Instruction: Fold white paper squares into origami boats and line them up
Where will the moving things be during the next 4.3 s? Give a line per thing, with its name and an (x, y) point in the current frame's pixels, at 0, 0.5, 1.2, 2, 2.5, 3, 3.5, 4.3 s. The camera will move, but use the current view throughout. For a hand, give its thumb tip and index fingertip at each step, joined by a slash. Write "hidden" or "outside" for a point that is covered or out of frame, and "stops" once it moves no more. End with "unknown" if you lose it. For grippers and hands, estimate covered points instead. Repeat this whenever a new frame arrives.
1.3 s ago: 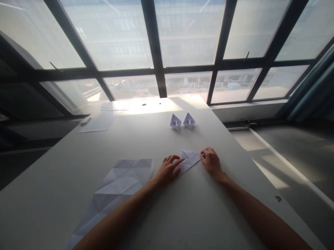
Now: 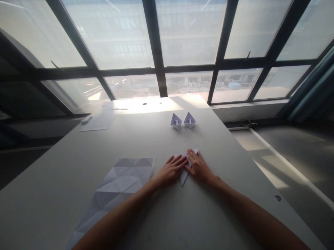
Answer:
white folded origami paper: (187, 165) (188, 165) (186, 162) (184, 158) (185, 157) (184, 158) (184, 161) (185, 165)
left hand: (182, 170)/(190, 160) (184, 173)/(190, 161) (180, 167)/(182, 155) (182, 167)/(180, 154) (176, 162)/(178, 153) (176, 161)/(178, 149) (177, 162)/(181, 154) (182, 169)/(185, 157)
right hand: (187, 165)/(187, 152) (184, 170)/(187, 154) (195, 158)/(195, 148) (190, 163)/(188, 156) (194, 161)/(190, 152) (194, 156)/(194, 146) (190, 159)/(188, 149) (191, 172)/(184, 157)

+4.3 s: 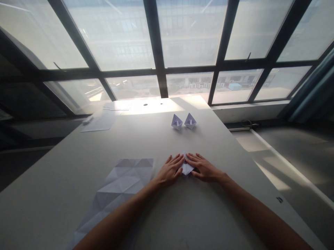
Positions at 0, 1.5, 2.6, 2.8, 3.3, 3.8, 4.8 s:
left hand: (183, 170)/(186, 157) (183, 170)/(186, 158) (180, 165)/(186, 158) (186, 172)/(188, 158) (186, 174)/(187, 157) (181, 169)/(184, 161) (177, 161)/(178, 159)
right hand: (192, 173)/(184, 157) (188, 171)/(183, 156) (189, 167)/(184, 158) (190, 165)/(186, 155) (204, 157)/(196, 150) (196, 165)/(189, 162) (196, 158)/(194, 159)

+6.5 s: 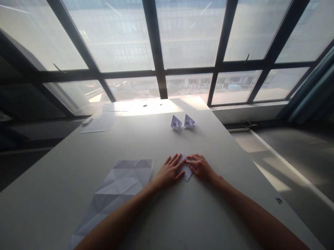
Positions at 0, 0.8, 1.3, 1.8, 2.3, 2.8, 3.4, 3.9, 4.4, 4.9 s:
white folded origami paper: (186, 167) (186, 168) (186, 168) (188, 166) (188, 167) (188, 167) (182, 168) (185, 168) (184, 167) (184, 159)
right hand: (189, 166)/(184, 163) (189, 165)/(184, 162) (189, 164)/(185, 163) (194, 147)/(192, 145) (190, 135)/(190, 132) (190, 142)/(188, 138) (185, 163)/(178, 155) (188, 160)/(183, 153) (187, 164)/(186, 157) (189, 155)/(191, 154)

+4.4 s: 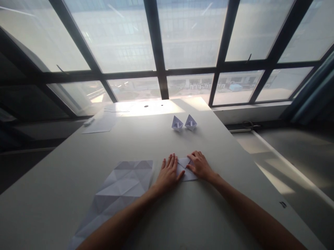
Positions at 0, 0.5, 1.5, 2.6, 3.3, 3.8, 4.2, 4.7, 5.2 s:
white folded origami paper: (185, 169) (186, 160) (183, 159) (182, 160) (183, 160) (183, 162) (183, 162) (182, 163) (181, 166)
left hand: (184, 171)/(178, 157) (179, 163)/(178, 151) (177, 157)/(174, 150) (175, 161)/(178, 163) (174, 158)/(172, 156) (172, 156)/(173, 159) (175, 158)/(172, 158) (177, 160)/(170, 148) (177, 160)/(171, 149)
right hand: (188, 165)/(187, 158) (190, 156)/(193, 156) (187, 158)/(189, 156) (192, 159)/(195, 163) (193, 160)/(193, 164) (192, 160)/(193, 164) (192, 160)/(193, 165) (194, 164)/(189, 169) (185, 174)/(180, 163)

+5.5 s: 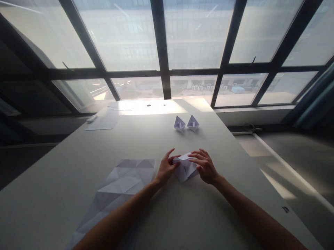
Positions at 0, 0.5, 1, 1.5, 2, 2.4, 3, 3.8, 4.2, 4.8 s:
left hand: (182, 162)/(175, 149) (180, 160)/(178, 152) (175, 162)/(182, 165) (179, 163)/(176, 152) (184, 166)/(186, 159) (181, 163)/(184, 158) (179, 166)/(183, 164) (184, 171)/(182, 156) (180, 160)/(182, 160) (183, 163)/(183, 163)
right hand: (196, 170)/(186, 163) (188, 174)/(180, 161) (191, 187)/(183, 170) (191, 173)/(183, 166) (188, 169)/(185, 156) (192, 161)/(187, 159) (195, 164)/(192, 166) (189, 173)/(189, 168) (185, 167)/(188, 169) (185, 168)/(188, 174)

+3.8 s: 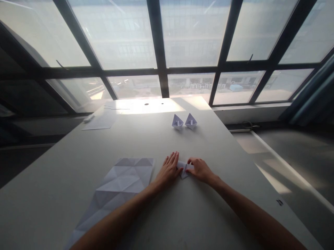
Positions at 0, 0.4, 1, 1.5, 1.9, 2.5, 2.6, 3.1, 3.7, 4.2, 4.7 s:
white folded origami paper: (184, 169) (179, 166) (180, 168) (176, 162) (181, 166) (183, 163) (184, 163) (185, 166) (183, 161) (183, 166) (185, 169)
left hand: (182, 168)/(180, 154) (178, 157)/(180, 157) (180, 161)/(181, 160) (172, 153)/(173, 153) (178, 157)/(179, 162) (186, 168)/(186, 168) (186, 168)/(185, 168) (185, 167)/(183, 165) (178, 160)/(183, 155) (186, 165)/(185, 167) (188, 172)/(185, 170)
right hand: (187, 170)/(187, 165) (183, 164)/(185, 166) (183, 165)/(186, 171) (186, 162)/(187, 170) (183, 166)/(188, 172) (183, 170)/(187, 169) (183, 172)/(187, 170) (185, 163)/(187, 167) (191, 160)/(185, 157) (185, 162)/(186, 163) (187, 159)/(191, 166)

